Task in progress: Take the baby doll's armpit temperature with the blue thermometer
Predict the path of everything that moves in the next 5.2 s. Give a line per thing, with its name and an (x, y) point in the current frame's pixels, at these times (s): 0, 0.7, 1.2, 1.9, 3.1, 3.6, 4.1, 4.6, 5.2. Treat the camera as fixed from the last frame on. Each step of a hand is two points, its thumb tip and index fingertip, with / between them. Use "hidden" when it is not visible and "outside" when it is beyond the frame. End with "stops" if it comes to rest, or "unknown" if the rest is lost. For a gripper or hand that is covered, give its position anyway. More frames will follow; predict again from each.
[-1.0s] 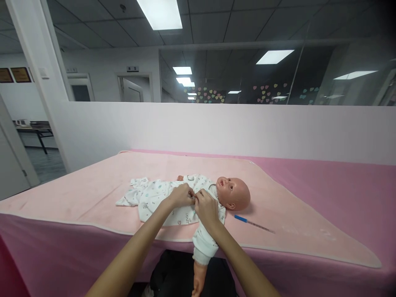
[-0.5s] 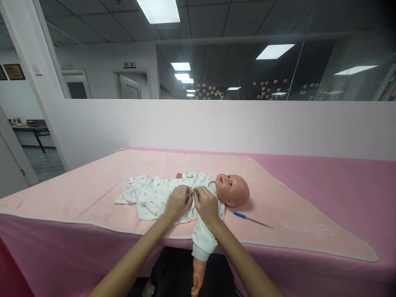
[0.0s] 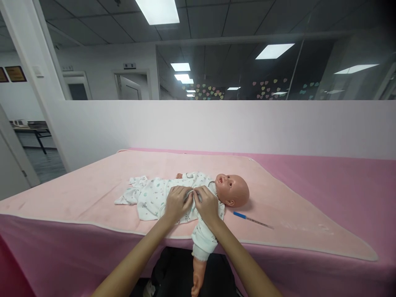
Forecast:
white baby garment tie string: (192, 191) (192, 191) (192, 191) (192, 191) (192, 192) (192, 193) (191, 194) (193, 194) (186, 195)
left hand: (191, 194)/(194, 190) (191, 194)/(193, 194) (191, 194)/(192, 193) (191, 194)/(192, 194) (189, 196)/(192, 195) (190, 197)/(191, 198) (190, 196)/(192, 192) (191, 197)/(192, 198) (174, 188)/(173, 200)

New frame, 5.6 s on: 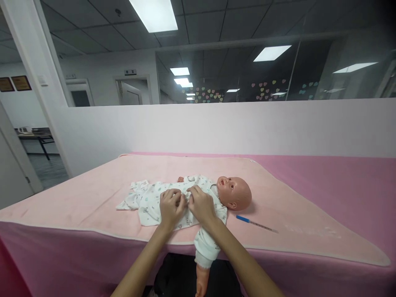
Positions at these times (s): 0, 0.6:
right hand: (193, 195)/(187, 193) (191, 202)/(187, 202)

